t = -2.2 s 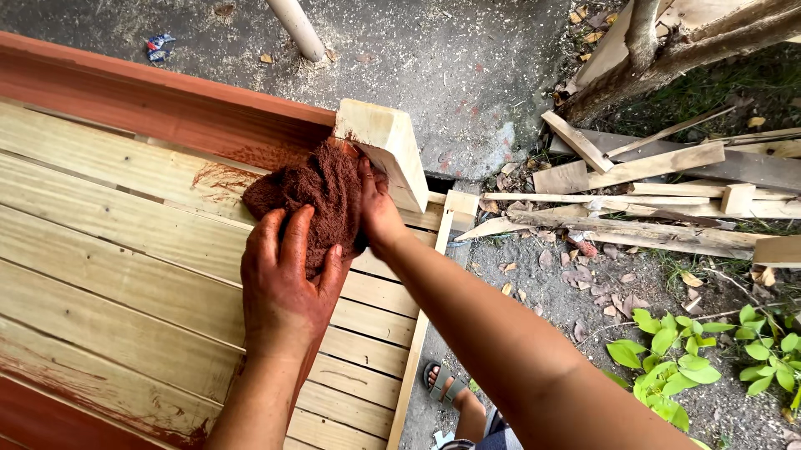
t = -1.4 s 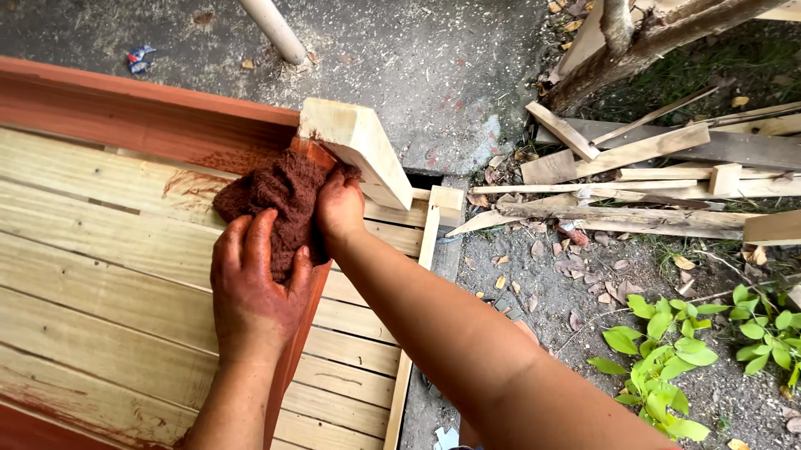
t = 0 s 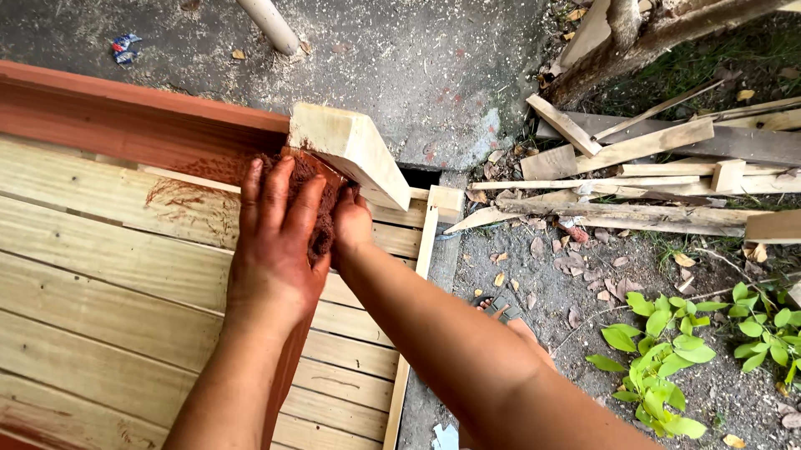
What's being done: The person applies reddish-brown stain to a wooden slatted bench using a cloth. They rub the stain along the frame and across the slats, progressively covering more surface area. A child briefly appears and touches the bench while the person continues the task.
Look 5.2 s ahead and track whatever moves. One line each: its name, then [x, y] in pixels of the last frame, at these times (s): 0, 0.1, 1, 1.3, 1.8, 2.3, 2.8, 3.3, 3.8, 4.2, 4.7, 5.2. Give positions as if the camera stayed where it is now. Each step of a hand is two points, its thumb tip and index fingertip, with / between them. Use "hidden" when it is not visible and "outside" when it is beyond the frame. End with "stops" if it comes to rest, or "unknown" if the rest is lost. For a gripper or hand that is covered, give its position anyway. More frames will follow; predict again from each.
reddish-brown stain-soaked cloth: [307, 202] [308, 206] [306, 202] [307, 202] [310, 195] [299, 219] [278, 291] [283, 186] [302, 195] [297, 177] [275, 151] [290, 66]
left hand: [329, 249]/[318, 179] [327, 247]/[315, 176] [327, 232]/[315, 176] [326, 233]/[315, 178] [324, 234]/[314, 176] [316, 260]/[304, 209] [270, 348]/[255, 287] [319, 232]/[310, 175] [334, 250]/[332, 203] [294, 245]/[305, 194] [210, 130]/[153, 90] [307, 78]/[291, 79]
right hand: [351, 182]/[336, 179] [348, 180]/[330, 173] [338, 183]/[306, 167] [348, 178]/[309, 167] [367, 173]/[364, 154] [330, 235]/[293, 218] [296, 283]/[293, 257] [297, 213]/[297, 180] [347, 171]/[334, 166] [327, 158]/[309, 144] [357, 109]/[341, 90] [281, 75]/[288, 57]

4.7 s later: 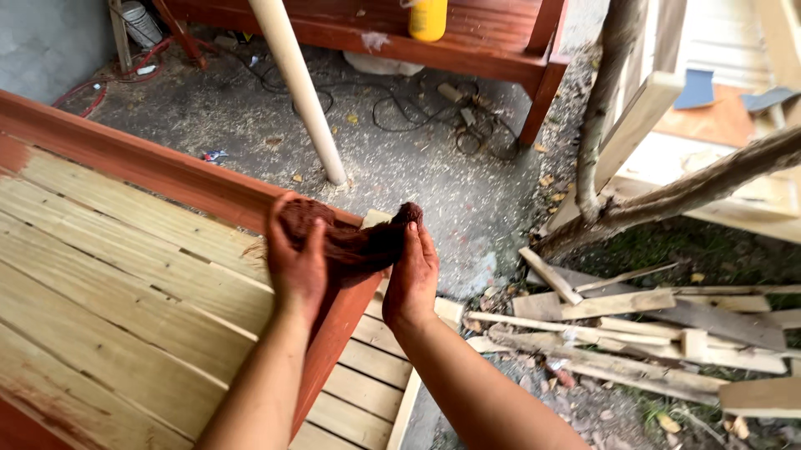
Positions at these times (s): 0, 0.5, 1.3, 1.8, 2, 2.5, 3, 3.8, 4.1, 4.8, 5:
reddish-brown stain-soaked cloth: [353, 244] [366, 196] [377, 206] [336, 179] [318, 202] [311, 273] [325, 258] [337, 248] [325, 254] [334, 252] [342, 247]
left hand: [321, 222]/[297, 195] [377, 204]/[365, 204] [378, 210]/[359, 192] [273, 142]/[241, 141] [252, 190]/[211, 189] [385, 234]/[362, 219] [395, 252]/[375, 228] [293, 282]/[280, 288] [298, 280]/[285, 284] [303, 279]/[297, 283] [295, 283]/[287, 288]
right hand: [412, 227]/[401, 214] [360, 200]/[364, 190] [391, 203]/[388, 209] [384, 127]/[365, 136] [367, 166]/[357, 175] [379, 221]/[360, 210] [402, 254]/[372, 227] [390, 261]/[365, 240] [350, 244]/[331, 236] [378, 257]/[350, 240] [398, 251]/[371, 243]

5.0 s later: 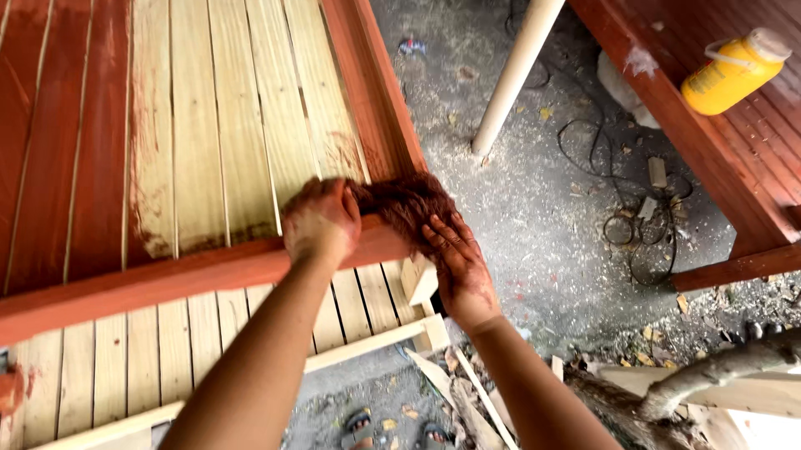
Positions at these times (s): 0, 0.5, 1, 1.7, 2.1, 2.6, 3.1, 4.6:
reddish-brown stain-soaked cloth: [403, 204] [470, 250] [552, 222] [444, 243] [421, 254] [452, 267] [457, 295] [473, 294]
left hand: [346, 192]/[338, 190] [422, 192]/[404, 174] [547, 234]/[501, 188] [420, 235]/[408, 218] [411, 263]/[410, 249] [424, 227]/[421, 217] [415, 241]/[418, 244] [428, 225]/[434, 229]
right hand: [438, 252]/[424, 224] [519, 229]/[484, 229] [625, 203]/[560, 177] [446, 253]/[447, 232] [440, 285]/[433, 268] [477, 263]/[462, 261] [478, 266]/[470, 271] [489, 254]/[480, 258]

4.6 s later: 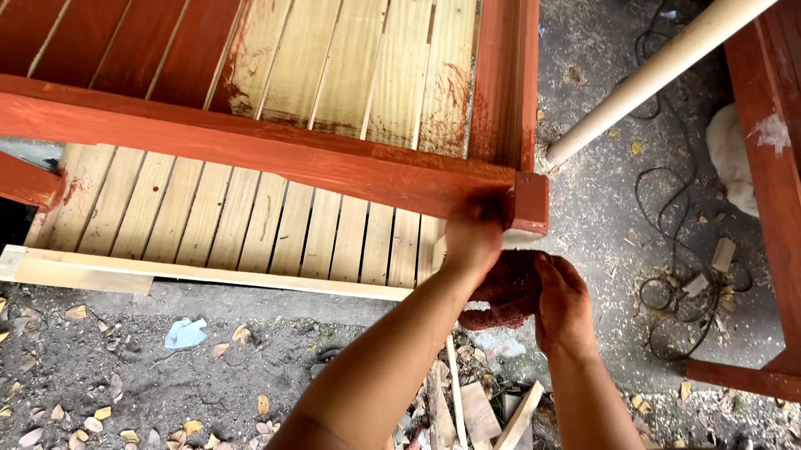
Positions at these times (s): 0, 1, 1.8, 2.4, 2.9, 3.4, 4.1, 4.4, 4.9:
reddish-brown stain-soaked cloth: [507, 288] [517, 275] [502, 268] [505, 275] [482, 271] [397, 277] [443, 241] [440, 226] [432, 229]
left hand: [491, 202]/[494, 210] [496, 230]/[497, 215] [480, 252]/[514, 223] [482, 244]/[508, 222] [419, 240]/[451, 221] [363, 264]/[388, 262] [453, 228]/[460, 232] [451, 225]/[452, 222] [444, 214]/[450, 216]
right hand: [543, 256]/[532, 256] [551, 248]/[541, 248] [543, 245]/[532, 248] [535, 246]/[523, 249] [522, 250]/[512, 248] [407, 247]/[400, 252] [483, 274]/[489, 265] [484, 255]/[494, 240] [480, 223]/[511, 202]

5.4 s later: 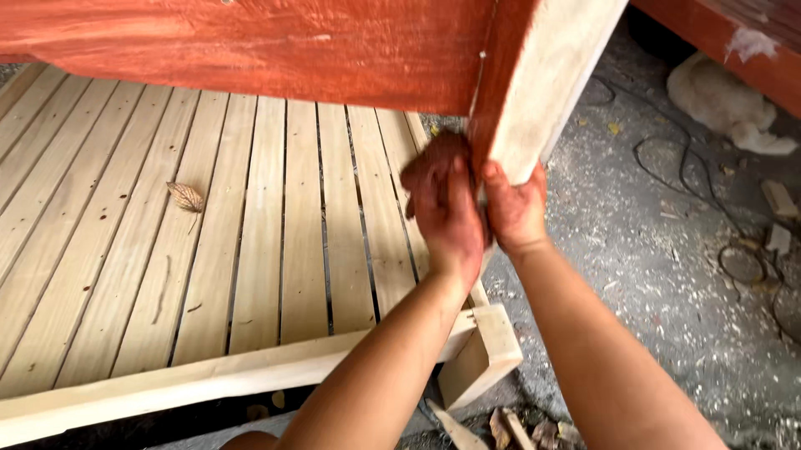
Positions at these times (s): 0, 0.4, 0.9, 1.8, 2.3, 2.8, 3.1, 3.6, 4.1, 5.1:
reddish-brown stain-soaked cloth: [436, 169] [431, 232] [429, 228] [445, 153] [446, 168] [473, 104] [460, 97] [443, 208] [478, 132] outside
left hand: [457, 165]/[454, 150] [436, 208]/[442, 206] [432, 213]/[436, 208] [464, 136]/[472, 130] [474, 151]/[462, 147] [472, 120]/[465, 99] [462, 104]/[449, 99] [434, 146]/[420, 128] [528, 117]/[581, 28] [578, 29]/outside
right hand: [486, 163]/[498, 144] [491, 159]/[511, 136] [487, 156]/[509, 135] [490, 155]/[509, 139] [488, 154]/[506, 139] [486, 156]/[505, 136] [489, 151]/[506, 132] [502, 145]/[501, 131] [568, 94]/[579, 48] [612, 59]/[641, 6]

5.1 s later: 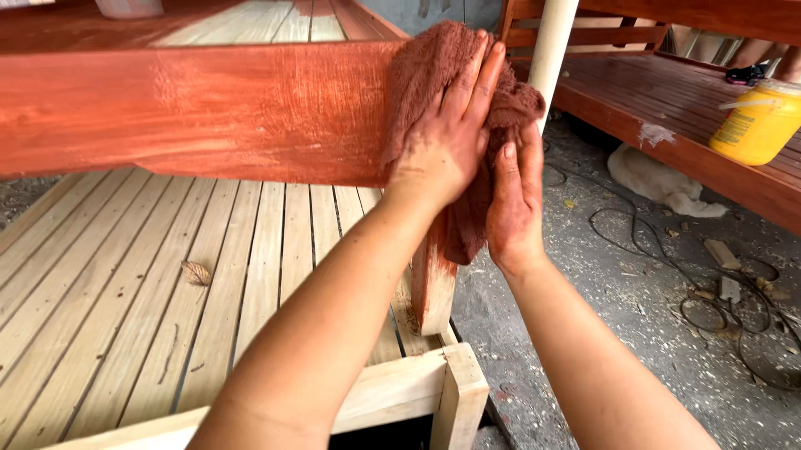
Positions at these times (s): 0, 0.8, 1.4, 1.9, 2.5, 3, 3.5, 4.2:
reddish-brown stain-soaked cloth: [453, 112] [431, 107] [417, 300] [437, 130] [454, 104] [456, 97] [432, 305] [490, 276]
left hand: [485, 135]/[495, 49] [490, 103]/[498, 34] [444, 306]/[465, 279] [466, 120]/[489, 66] [493, 104]/[503, 49] [496, 86]/[533, 31] [441, 311]/[467, 285] [435, 286]/[460, 262]
right hand: [511, 152]/[527, 120] [518, 85]/[518, 54] [460, 295]/[459, 269] [506, 103]/[511, 69] [514, 90]/[526, 48] [523, 78]/[536, 38] [449, 313]/[454, 272] [500, 266]/[508, 267]

